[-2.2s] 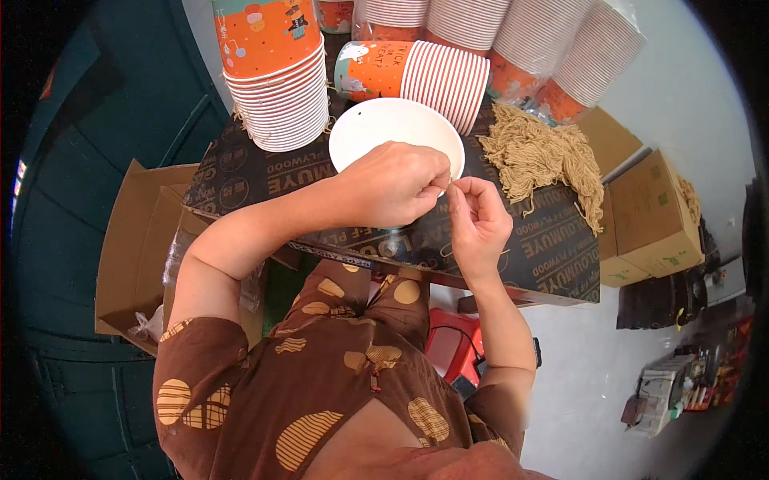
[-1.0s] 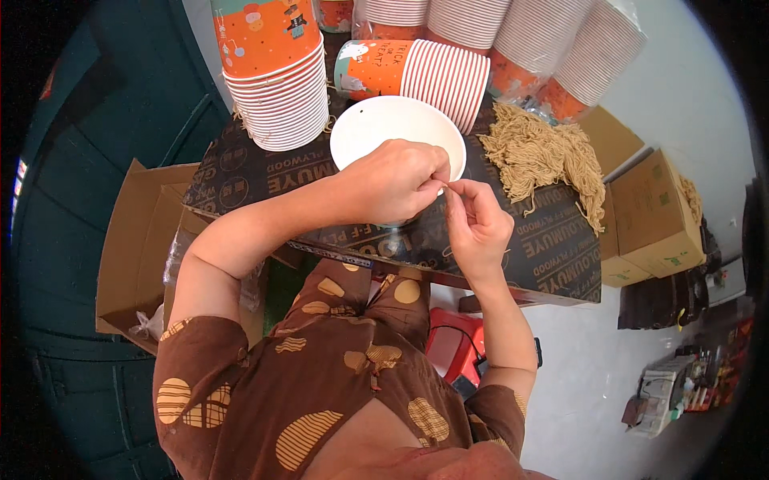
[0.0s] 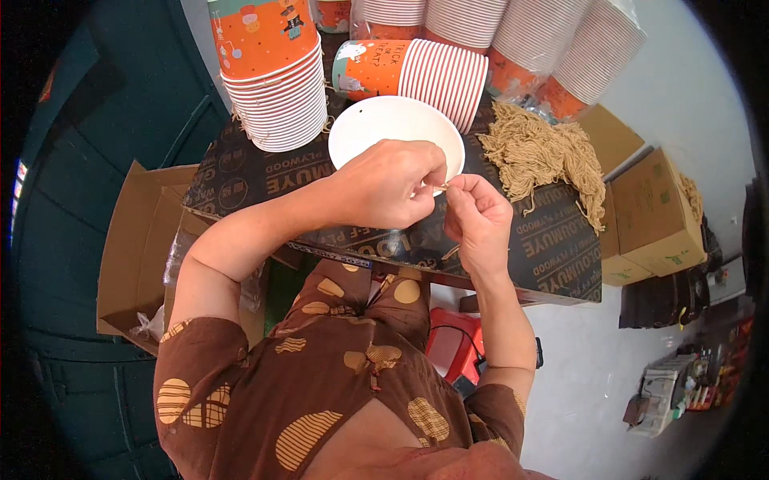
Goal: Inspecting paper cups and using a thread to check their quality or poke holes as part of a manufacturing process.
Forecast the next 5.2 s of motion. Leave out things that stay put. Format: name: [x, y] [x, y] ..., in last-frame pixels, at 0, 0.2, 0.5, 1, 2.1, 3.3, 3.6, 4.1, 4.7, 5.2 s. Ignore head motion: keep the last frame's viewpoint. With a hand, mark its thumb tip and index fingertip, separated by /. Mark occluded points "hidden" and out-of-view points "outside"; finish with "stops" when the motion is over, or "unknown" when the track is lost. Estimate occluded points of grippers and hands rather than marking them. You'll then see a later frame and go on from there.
orange Halloween paper bucket: [395, 136] [396, 137] [396, 138] [397, 136] [388, 161] [372, 165] [372, 162] [395, 161] stops
tan twine string: [445, 190] [445, 190] [449, 192] [471, 190] [458, 214] [442, 204] [450, 204] [467, 214] [483, 162] [459, 200]
left hand: [430, 190]/[431, 178] [432, 195]/[430, 182] [436, 187]/[430, 183] [427, 182]/[421, 183] [321, 138]/[344, 132] [286, 179]/[309, 137] [319, 189]/[318, 166] [383, 212]/[381, 203] [365, 204]/[365, 198] [390, 211]/[390, 203]
right hand: [451, 187]/[446, 188] [451, 187]/[446, 187] [453, 187]/[450, 187] [483, 197]/[479, 188] [470, 234]/[464, 224] [448, 238]/[442, 232] [452, 236]/[443, 232] [468, 238]/[460, 238] [591, 283]/[574, 289] [478, 256]/[472, 247]

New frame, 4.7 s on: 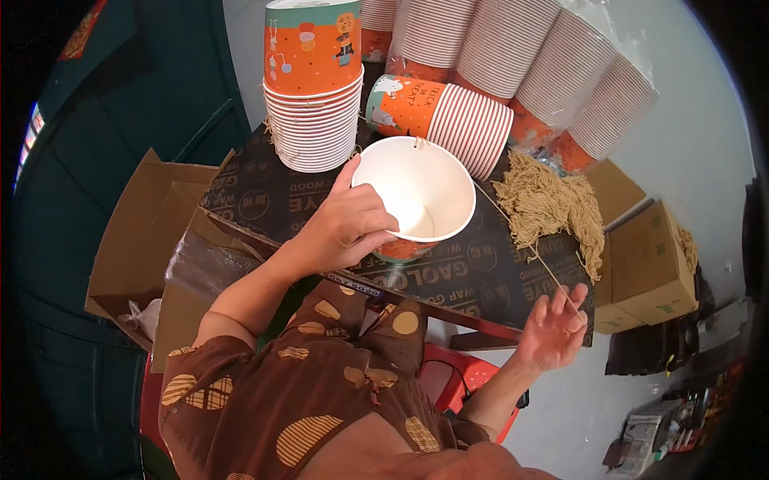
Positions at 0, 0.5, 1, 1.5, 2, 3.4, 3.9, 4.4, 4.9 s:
tan twine string: [499, 209] [475, 242] [454, 252] [459, 244] [461, 245] [454, 253] [483, 229] [483, 226] [485, 233]
left hand: [388, 236]/[390, 230] [411, 245]/[413, 238] [414, 249]/[418, 241] [425, 255]/[423, 248] [426, 257]/[430, 249] [441, 237]/[435, 234] [442, 230]/[438, 235] [445, 234]/[450, 237] [448, 222]/[450, 228]
right hand: [586, 325]/[570, 330] [486, 295]/[483, 286] [453, 268]/[456, 254] [452, 259]/[457, 259] [450, 257]/[458, 262] [451, 257]/[458, 255] [492, 214]/[487, 209] [482, 205]/[479, 192] [482, 214]/[478, 198]

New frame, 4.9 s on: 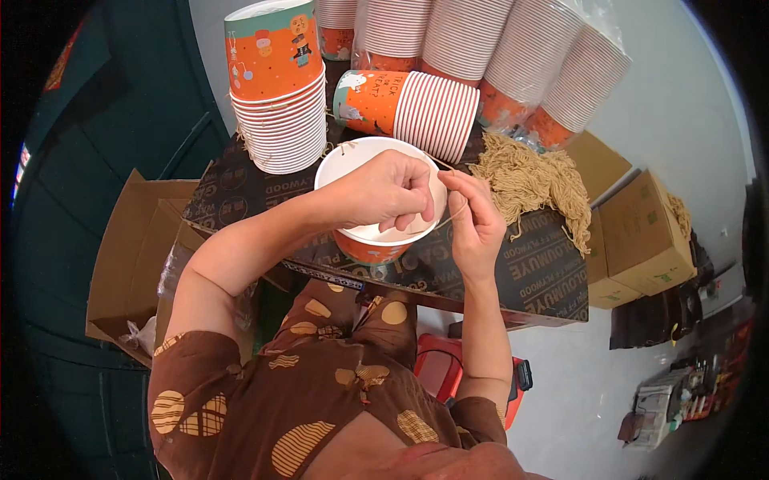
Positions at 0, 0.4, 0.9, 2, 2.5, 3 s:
tan twine string: [457, 214] [462, 194] [458, 192] [456, 189] [438, 184] [434, 178]
left hand: [417, 206]/[419, 212] [413, 207]/[425, 208] [415, 228]/[407, 227] [436, 215]/[435, 222] [435, 226]/[432, 226] [433, 220]/[430, 217]
right hand: [452, 195]/[446, 179] [460, 219]/[462, 200] [458, 222]/[462, 202] [458, 211]/[455, 198] [451, 190]/[445, 170] [473, 187]/[469, 174]

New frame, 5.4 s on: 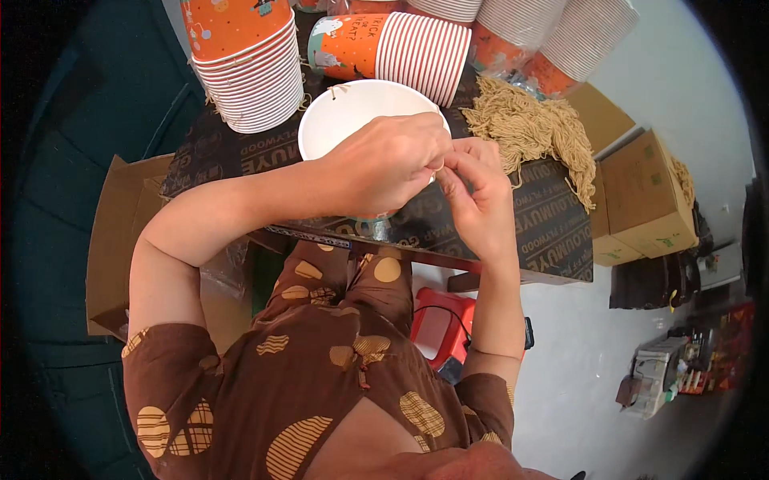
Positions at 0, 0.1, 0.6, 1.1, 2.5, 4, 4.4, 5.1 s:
tan twine string: [439, 168] [439, 167] [442, 158] [436, 150] [423, 164] [447, 132] stops
left hand: [430, 169]/[426, 163] [431, 168]/[427, 162] [428, 166]/[424, 160] [422, 167]/[416, 162] [407, 157]/[406, 156] [416, 174]/[414, 166] stops
right hand: [441, 173]/[441, 164] [439, 174]/[439, 167] [438, 175]/[442, 169] [447, 189]/[453, 185] [446, 183]/[449, 183] [439, 172]/[443, 169] [435, 181]/[436, 174] [435, 179]/[434, 176]

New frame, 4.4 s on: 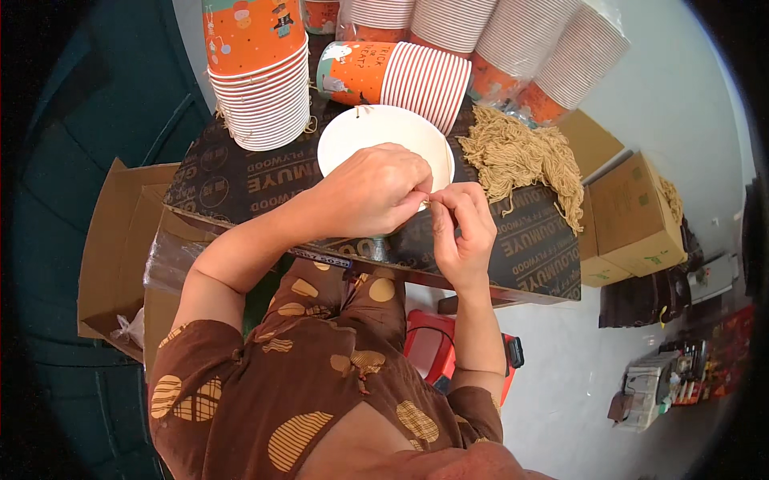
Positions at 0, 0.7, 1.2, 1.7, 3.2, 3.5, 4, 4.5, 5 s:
orange Halloween paper bucket: [384, 160] [384, 161] [386, 160] [389, 158] [396, 165] [398, 165] [404, 168] [356, 171] [354, 168]
tan twine string: [449, 162] [446, 162] [447, 163] [458, 170] [447, 185] [448, 189] [428, 185] [361, 210] [365, 208]
left hand: [416, 196]/[416, 189] [415, 201]/[414, 193] [414, 212]/[414, 199] [409, 202]/[403, 202] [411, 209]/[415, 206] [406, 210]/[414, 201] [367, 187]/[380, 174] [286, 153]/[287, 128] [303, 182]/[300, 162]
right hand: [434, 206]/[436, 199] [434, 203]/[433, 201] [433, 202]/[434, 201] [449, 201]/[451, 195] [461, 174]/[458, 168] [463, 175]/[458, 170] [454, 189]/[453, 167] [413, 249]/[400, 209] [469, 239]/[457, 234]

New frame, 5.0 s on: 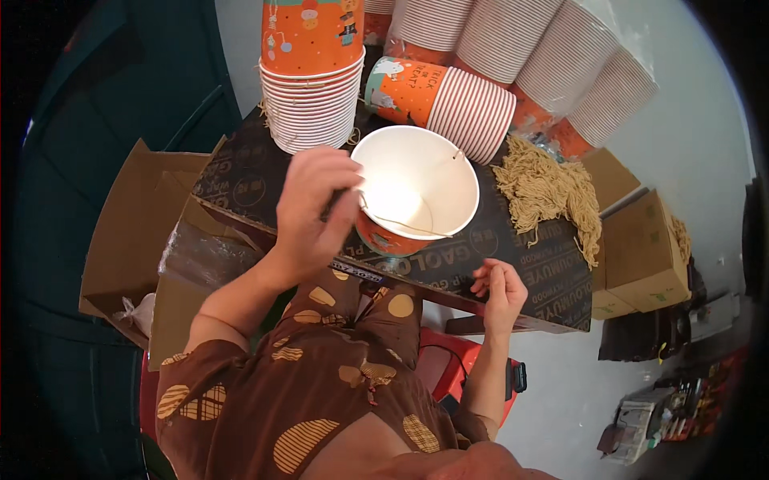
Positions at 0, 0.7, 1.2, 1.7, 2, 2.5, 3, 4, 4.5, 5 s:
orange Halloween paper bucket: [412, 191] [418, 206] [439, 199] [426, 183] [416, 191] [406, 201] [407, 182] [407, 199] [407, 198] [395, 190]
tan twine string: [418, 230] [447, 215] [450, 155] [442, 126] [410, 119] [404, 127] [358, 182] [389, 224] [398, 233] hidden
left hand: [358, 196]/[360, 176] [458, 210]/[446, 214] [490, 109]/[501, 98] [492, 95]/[493, 96] [476, 102]/[458, 109] [453, 116]/[437, 114] [444, 237]/[432, 226] [290, 180]/[323, 159] [354, 245]/[362, 234] [317, 231]/[333, 224]
right hand: [497, 267]/[486, 260] [487, 273]/[478, 265] [487, 272]/[478, 264] [486, 271]/[478, 264] [485, 271]/[477, 264] [478, 256]/[469, 249] [467, 251]/[459, 243] [459, 258]/[450, 254] [463, 257]/[455, 252] [458, 260]/[462, 236]

